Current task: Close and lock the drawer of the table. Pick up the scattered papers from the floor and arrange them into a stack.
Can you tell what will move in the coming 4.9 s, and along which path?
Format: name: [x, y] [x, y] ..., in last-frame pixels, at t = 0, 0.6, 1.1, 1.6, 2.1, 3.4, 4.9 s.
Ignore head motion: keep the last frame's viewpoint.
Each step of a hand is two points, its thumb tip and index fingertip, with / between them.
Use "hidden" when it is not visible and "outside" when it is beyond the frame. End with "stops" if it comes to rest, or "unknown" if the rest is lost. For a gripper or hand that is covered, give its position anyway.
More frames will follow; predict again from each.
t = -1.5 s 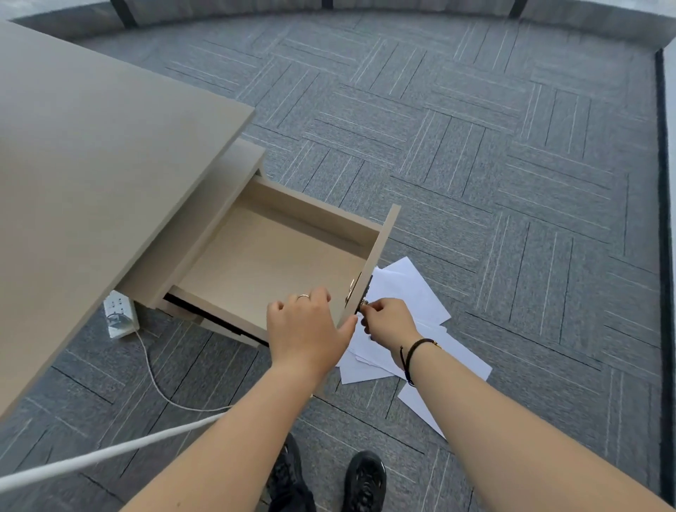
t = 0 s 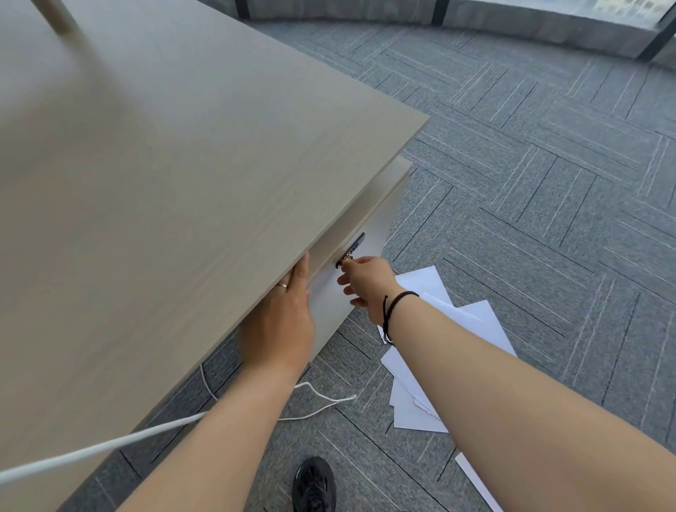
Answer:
small metal key: [343, 263] [346, 259] [345, 260] [345, 260] [358, 260] hidden hidden
stack of white papers: [454, 343] [454, 343] [454, 343] [454, 343] [454, 343] [454, 343] [490, 421]
white paper sheet: [481, 475] [481, 475] [481, 475] [481, 475] [481, 475] [481, 475] [514, 466]
left hand: [299, 297]/[295, 253] [296, 303]/[298, 256] [295, 303]/[296, 257] [299, 301]/[298, 256] [412, 326]/[401, 283] [472, 404]/[468, 376] [462, 392]/[459, 381]
right hand: [346, 263]/[341, 267] [348, 261]/[350, 265] [359, 263]/[356, 268] [355, 264]/[352, 266] [422, 294]/[425, 286] [490, 424]/[511, 413] [518, 450]/[557, 467]

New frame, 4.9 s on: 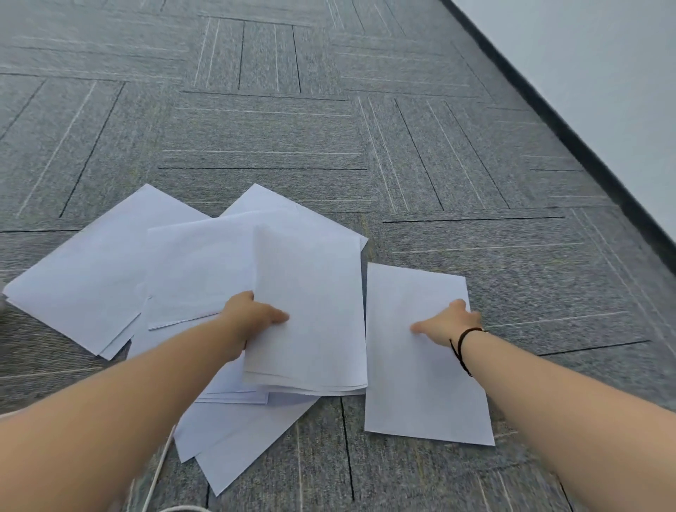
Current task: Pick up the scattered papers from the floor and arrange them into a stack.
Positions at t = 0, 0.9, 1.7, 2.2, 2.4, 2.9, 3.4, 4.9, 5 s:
stack of white papers: [308, 311] [288, 325] [134, 289] [112, 292] [123, 294] [91, 240] [127, 325] [187, 393] [161, 411]
white paper sheet: [425, 354] [314, 347] hidden hidden hidden hidden hidden hidden hidden
white paper sheet: [211, 266] [211, 266] [211, 266] [247, 257] [249, 254] [228, 212] [252, 292] hidden hidden
left hand: [287, 318]/[278, 308] [256, 316]/[265, 318] [110, 309]/[107, 290] [85, 320]/[95, 306] [87, 316]/[100, 303] [80, 278]/[108, 260] [148, 330]/[153, 322] [176, 351]/[165, 356] [184, 353]/[173, 357]
right hand: [410, 328]/[457, 307] [374, 307]/[365, 302] [286, 308]/[296, 277] [281, 303]/[255, 280] [268, 285]/[247, 273] [271, 226]/[264, 230] [261, 321]/[253, 318] unknown

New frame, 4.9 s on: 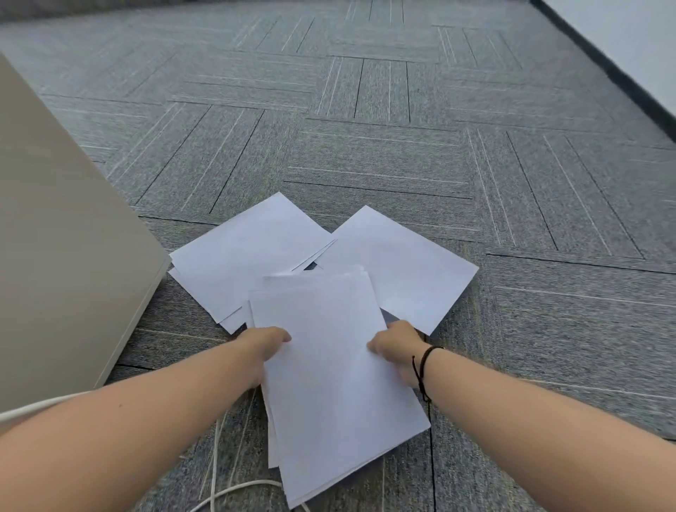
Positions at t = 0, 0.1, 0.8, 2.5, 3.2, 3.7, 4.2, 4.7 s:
stack of white papers: [330, 375] [336, 379] [368, 388] [277, 279] [327, 305] [332, 316] [333, 318] [367, 297]
white paper sheets: [399, 266] [399, 266] [399, 266] [376, 286] [402, 276] [408, 298] hidden hidden
white paper sheets: [245, 257] [245, 257] [245, 257] [245, 257] [245, 257] [245, 257] [245, 257] [256, 241]
left hand: [290, 340]/[279, 342] [297, 343]/[285, 344] [323, 351]/[327, 353] [260, 287]/[270, 290] [285, 293]/[289, 291] [296, 292]/[300, 294] [300, 292]/[295, 276] [262, 319]/[255, 286]

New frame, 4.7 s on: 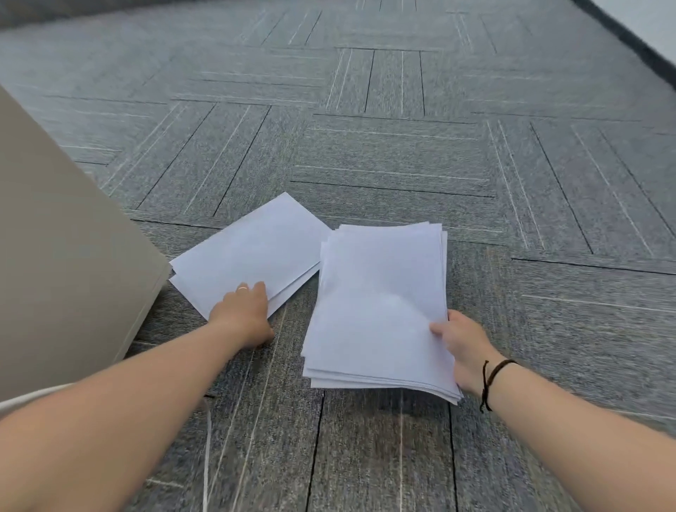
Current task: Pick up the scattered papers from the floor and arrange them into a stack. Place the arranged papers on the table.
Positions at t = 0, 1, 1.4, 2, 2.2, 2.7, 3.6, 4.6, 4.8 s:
stack of white papers: [380, 308] [379, 348] [378, 316] [377, 312] [369, 278] [374, 250] [360, 188] hidden hidden
white paper sheets: [254, 255] [468, 298] [389, 331] hidden hidden hidden hidden hidden hidden
left hand: [267, 332]/[259, 296] [348, 274]/[352, 266] [330, 348]/[312, 334] [330, 338]/[314, 330] [339, 308]/[327, 304] [337, 268]/[324, 251] [322, 219]/[308, 209] unknown
right hand: [432, 332]/[425, 322] [433, 322]/[434, 328] [432, 329]/[422, 317] [422, 342]/[406, 317] [420, 321]/[411, 298] [415, 287]/[417, 266] [416, 225]/[404, 213] unknown

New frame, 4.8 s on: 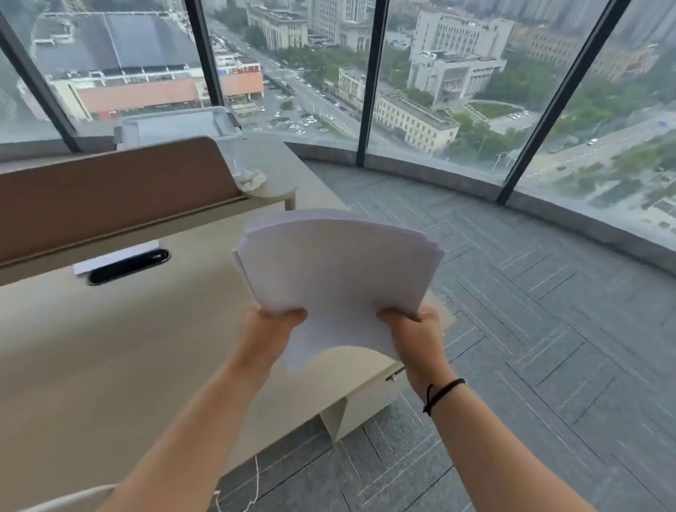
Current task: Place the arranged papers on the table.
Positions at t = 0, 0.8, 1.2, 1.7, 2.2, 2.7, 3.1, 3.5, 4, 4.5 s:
stack of white papers: [338, 285] [286, 284] [286, 291] [287, 284] [297, 275] [296, 290] [296, 289] [287, 286] [299, 263] [308, 250]
left hand: [308, 318]/[301, 305] [235, 256]/[243, 274] [234, 263]/[240, 279] [202, 237]/[220, 275] [268, 268]/[250, 262] [274, 300]/[265, 292] [272, 314]/[271, 307] [254, 322]/[259, 315] [274, 276]/[275, 276] [281, 263]/[287, 263]
right hand: [380, 317]/[381, 320] [321, 237]/[324, 254] [318, 247]/[322, 257] [314, 268]/[322, 251] [332, 270]/[323, 262] [334, 293]/[326, 276] [334, 300]/[327, 288] [326, 303]/[312, 290] [334, 259]/[330, 261] [337, 242]/[329, 241]

